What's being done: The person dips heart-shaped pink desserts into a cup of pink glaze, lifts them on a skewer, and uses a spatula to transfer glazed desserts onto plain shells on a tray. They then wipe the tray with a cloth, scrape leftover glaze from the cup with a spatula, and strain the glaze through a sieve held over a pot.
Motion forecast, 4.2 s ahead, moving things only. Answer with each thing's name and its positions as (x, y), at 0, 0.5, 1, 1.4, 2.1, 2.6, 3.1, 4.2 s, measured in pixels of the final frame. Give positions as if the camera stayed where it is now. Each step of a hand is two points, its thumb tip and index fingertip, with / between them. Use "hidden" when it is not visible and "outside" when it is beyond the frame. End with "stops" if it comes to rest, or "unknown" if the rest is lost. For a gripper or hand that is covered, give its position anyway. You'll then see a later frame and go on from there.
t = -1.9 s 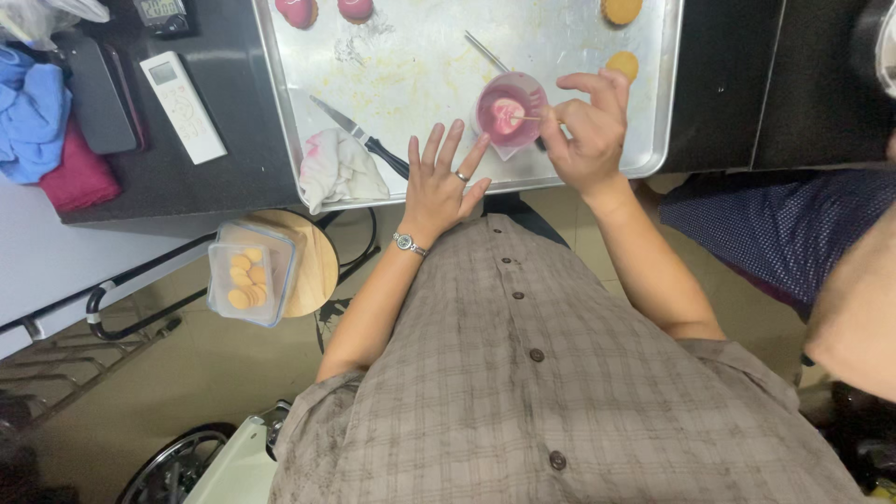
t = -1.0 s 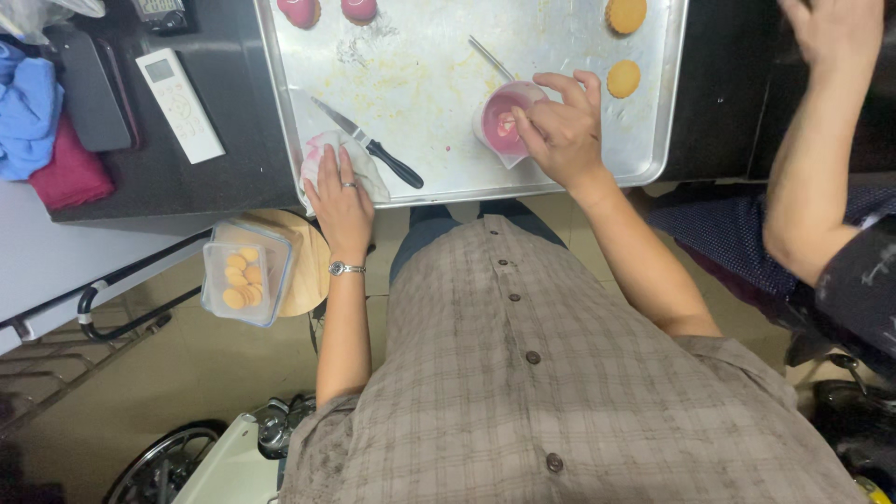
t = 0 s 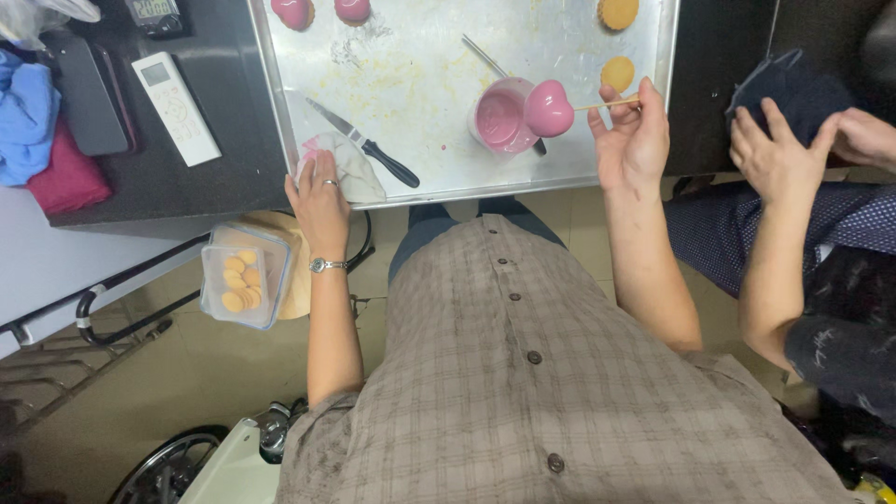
pink heart-shaped dessert on a wooden skewer: (547, 109) (556, 107) (568, 108) (571, 113) (508, 125) (515, 112) (512, 111) (496, 133)
left hand: (330, 188)/(325, 150) (329, 169)/(328, 164) (338, 174)/(326, 171) (343, 168)/(310, 138) (431, 163)/(446, 117) (541, 132)/(516, 150) (546, 135)/(522, 131) (517, 83)/(519, 117)
right hand: (651, 85)/(638, 104) (653, 78)/(638, 100) (656, 75)/(644, 97) (661, 72)/(646, 94) (659, 69)/(639, 87) (632, 74)/(608, 94) (631, 74)/(607, 91) (629, 70)/(611, 86)

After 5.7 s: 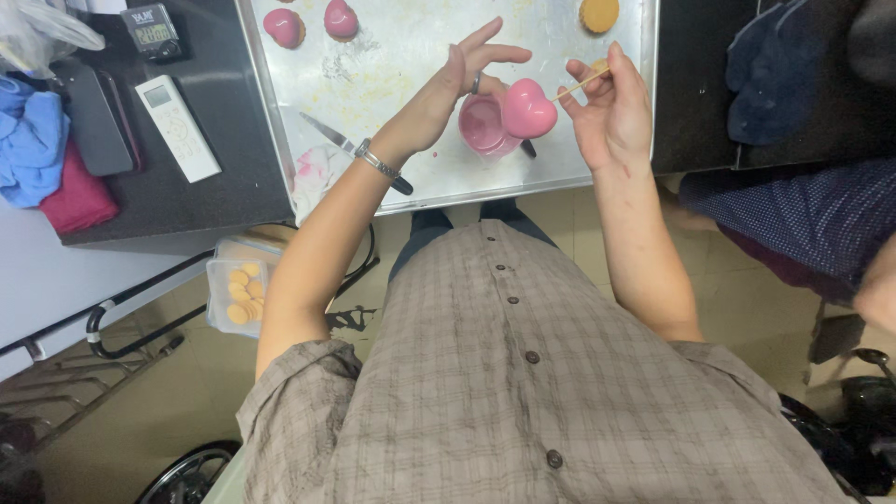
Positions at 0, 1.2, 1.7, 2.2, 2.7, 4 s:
left hand: (450, 51)/(521, 55) (456, 178)/(466, 127) (442, 158)/(436, 105) (438, 62)/(501, 64) (462, 32)/(559, 66) (461, 50)/(547, 120)
right hand: (622, 52)/(609, 73) (614, 68)/(605, 84) (611, 67)/(602, 88) (614, 50)/(603, 75) (594, 57)/(588, 79) (581, 63)/(580, 84)

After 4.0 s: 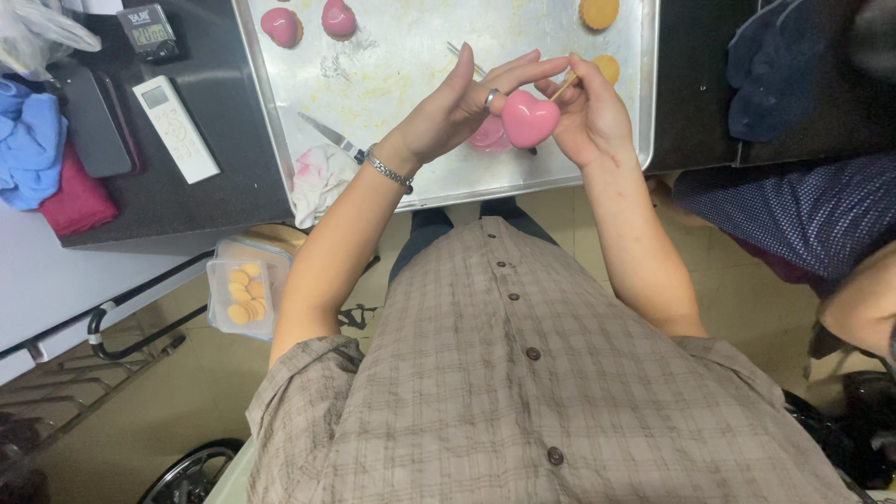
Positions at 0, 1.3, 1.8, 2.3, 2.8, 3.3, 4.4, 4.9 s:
pink heart-shaped dessert on a wooden skewer: (529, 119) (544, 114) (542, 114) (538, 111) (498, 130) (486, 140) (482, 157) (507, 145)
left hand: (459, 49)/(546, 120) (485, 169)/(483, 104) (425, 152)/(469, 127) (428, 148)/(439, 115) (417, 115)/(446, 96) (450, 148)/(481, 126) (475, 120)/(490, 153) (483, 82)/(537, 103)
right hand: (581, 60)/(579, 82) (592, 61)/(589, 80) (590, 67)/(590, 86) (592, 60)/(591, 84) (634, 53)/(616, 70) (651, 91)/(629, 107) (650, 86)/(624, 99) (643, 59)/(625, 81)

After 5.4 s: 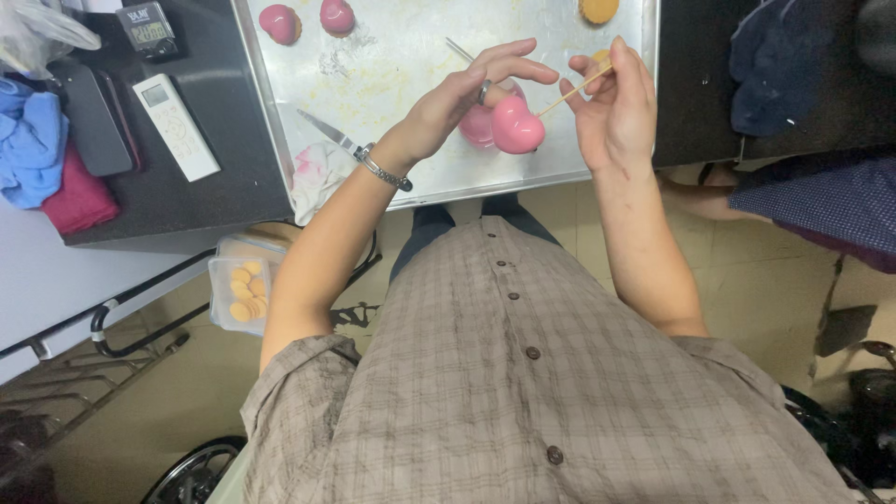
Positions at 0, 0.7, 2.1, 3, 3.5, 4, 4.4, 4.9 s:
pink heart-shaped dessert on a wooden skewer: (515, 126) (543, 103) (532, 65) (559, 32) (569, 72) (567, 91) (571, 94) (579, 100)
left hand: (480, 71)/(534, 49) (470, 121)/(491, 90) (442, 176)/(432, 131) (474, 176)/(474, 128) (437, 141)/(473, 105) (483, 45)/(554, 24) (490, 44)/(570, 31) (468, 41)/(543, 113)
right hand: (624, 47)/(611, 66) (631, 47)/(621, 72) (597, 47)/(590, 66) (622, 32)/(616, 59) (613, 26)/(594, 13) (590, 44)/(582, 58) (588, 45)/(561, 56) (586, 44)/(587, 59)

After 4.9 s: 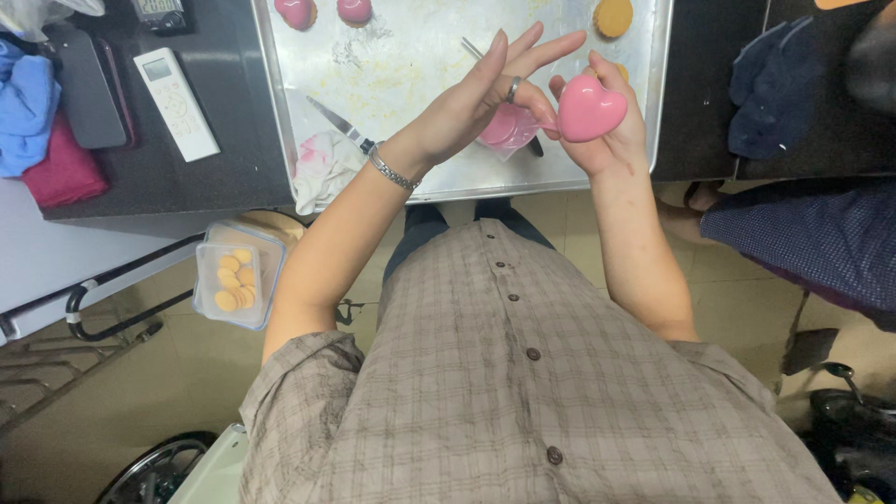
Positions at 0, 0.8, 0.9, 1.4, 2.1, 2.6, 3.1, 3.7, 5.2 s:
pink heart-shaped dessert on a wooden skewer: (589, 109) (581, 101) (580, 100) (577, 95) (568, 97) (571, 101) (580, 105) (579, 91) (547, 51)
left hand: (498, 38)/(560, 118) (483, 167)/(494, 113) (475, 167)/(489, 118) (431, 150)/(466, 119) (513, 67)/(549, 66) (519, 54)/(537, 17) (469, 65)/(519, 73) (473, 168)/(485, 131) (370, 174)/(332, 136)
right hand: (601, 55)/(600, 70) (610, 73)/(606, 75) (610, 72)/(605, 75) (610, 71)/(601, 73) (599, 60)/(595, 73) (598, 63)/(587, 79) (602, 64)/(605, 81) (601, 79)/(590, 76) (573, 61)/(573, 74)

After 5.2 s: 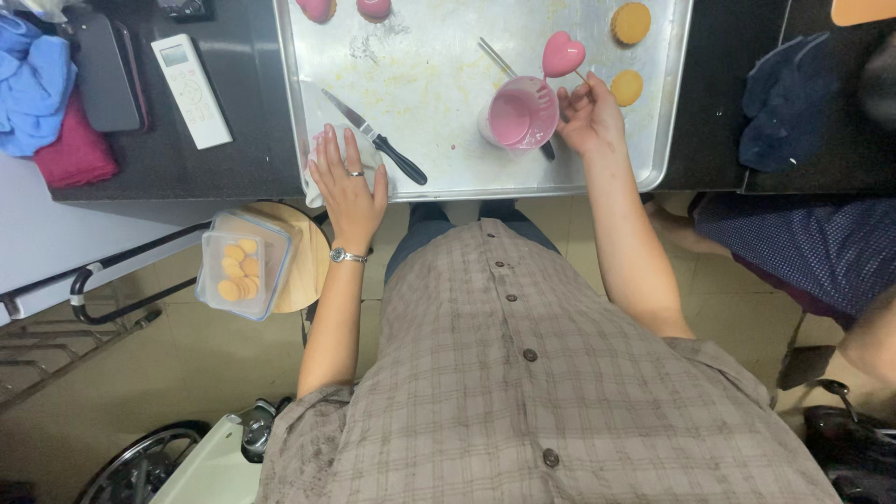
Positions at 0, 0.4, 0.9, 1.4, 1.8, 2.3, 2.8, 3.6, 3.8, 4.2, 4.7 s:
pink heart-shaped dessert on a wooden skewer: (563, 55) (588, 53) (593, 90) (627, 62) (626, 66) (578, 41) (568, 43) (526, 153) (535, 151) (565, 171) (569, 189)
left hand: (381, 169)/(345, 130) (383, 161)/(347, 121) (395, 158)/(359, 117) (442, 152)/(434, 109) (501, 130)/(507, 71) (460, 127)/(465, 87) (444, 120)/(451, 87) (427, 121)/(468, 72) (429, 123)/(478, 84) (476, 133)/(538, 133) (524, 133)/(571, 175)
right hand: (588, 66)/(587, 79) (609, 57)/(605, 70) (628, 82)/(622, 81) (646, 68)/(634, 66) (661, 65)/(641, 53) (792, 102)/(742, 108) (772, 128)/(741, 130) (600, 100)/(594, 119) (604, 97)/(598, 117) (603, 99)/(593, 118) (591, 108)/(576, 130)

